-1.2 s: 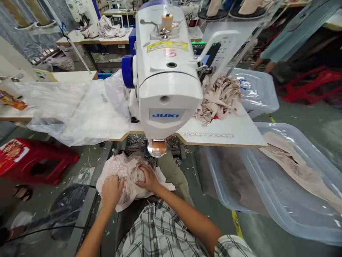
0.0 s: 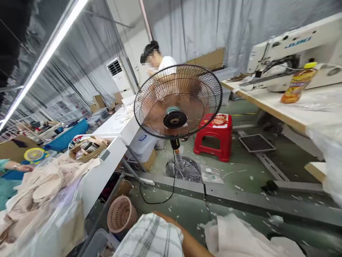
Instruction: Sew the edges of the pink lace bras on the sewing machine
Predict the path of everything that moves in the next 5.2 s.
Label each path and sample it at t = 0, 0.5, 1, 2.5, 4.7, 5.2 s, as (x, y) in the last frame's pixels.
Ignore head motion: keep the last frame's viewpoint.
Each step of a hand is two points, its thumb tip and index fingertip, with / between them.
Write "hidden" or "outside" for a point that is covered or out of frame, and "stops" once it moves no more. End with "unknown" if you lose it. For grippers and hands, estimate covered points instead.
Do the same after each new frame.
bundle of pink lace bras: (246, 239) outside hidden hidden hidden hidden

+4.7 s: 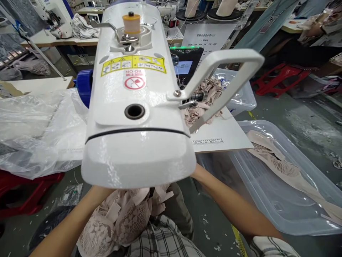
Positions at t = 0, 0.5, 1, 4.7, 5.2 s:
pink lace bra: (142, 196) (146, 191) (154, 182) (171, 170) (171, 170)
right hand: (155, 164)/(161, 167) (159, 166)/(156, 159) (163, 174)/(157, 168) unknown

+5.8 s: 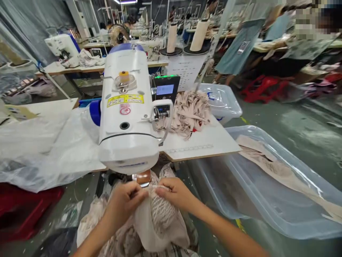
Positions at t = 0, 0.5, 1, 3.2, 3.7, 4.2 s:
pink lace bra: (159, 214) (146, 189) (142, 194) (144, 186) (143, 188) (160, 182)
left hand: (146, 190)/(137, 201) (132, 172)/(134, 174) unknown
right hand: (153, 189)/(160, 195) (147, 171)/(151, 175) (158, 204)/(150, 199) (149, 170)/(153, 171) (158, 174)/(148, 174) (178, 167)/(173, 166)

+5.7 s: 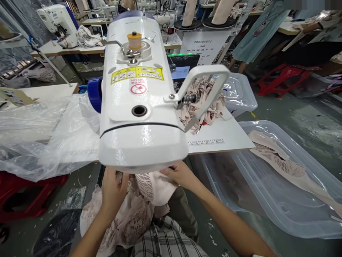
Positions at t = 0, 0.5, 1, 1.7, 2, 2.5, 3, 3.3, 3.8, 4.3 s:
bundle of pink lace bras: (120, 223) (120, 223) (120, 223) (113, 222) (113, 224) (118, 221) stops
pink lace bra: (152, 186) (157, 184) (175, 175) (165, 187) stops
pink lace bra: hidden hidden hidden hidden hidden (157, 236) (157, 215) (155, 194) (153, 193) (153, 190)
right hand: (158, 168)/(168, 176) (169, 172)/(172, 179) (195, 166)/(198, 174) (163, 188)/(164, 180) (141, 210)/(140, 186) outside/(158, 245) (165, 204)/(167, 199) (155, 170)/(165, 178) (155, 167)/(156, 165) (175, 199)/(173, 199)

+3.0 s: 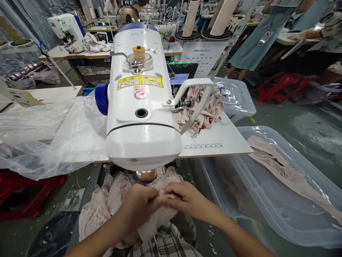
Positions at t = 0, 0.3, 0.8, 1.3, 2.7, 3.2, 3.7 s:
pink lace bra: (155, 214) (153, 193) (152, 193) (152, 190) (150, 186) (148, 186) (152, 187)
left hand: (164, 199)/(147, 208) (142, 172)/(134, 182) (137, 170)/(132, 173) (133, 167)/(129, 176) (141, 169)/(137, 168) unknown
right hand: (163, 203)/(165, 199) (155, 171)/(164, 178) (155, 167)/(156, 166) (174, 200)/(172, 201) (154, 171)/(158, 175) (154, 166)/(159, 167) (157, 164)/(157, 160)

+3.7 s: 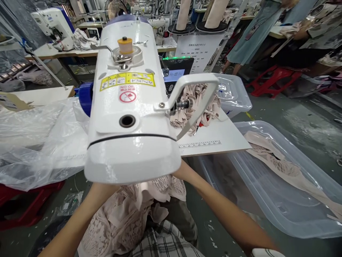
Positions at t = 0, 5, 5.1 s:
pink lace bra: (150, 191) (162, 173) (162, 173)
small metal bobbin: hidden (78, 181) (42, 127)
right hand: (154, 167)/(155, 163) (188, 153)/(178, 147) (198, 123)/(186, 117)

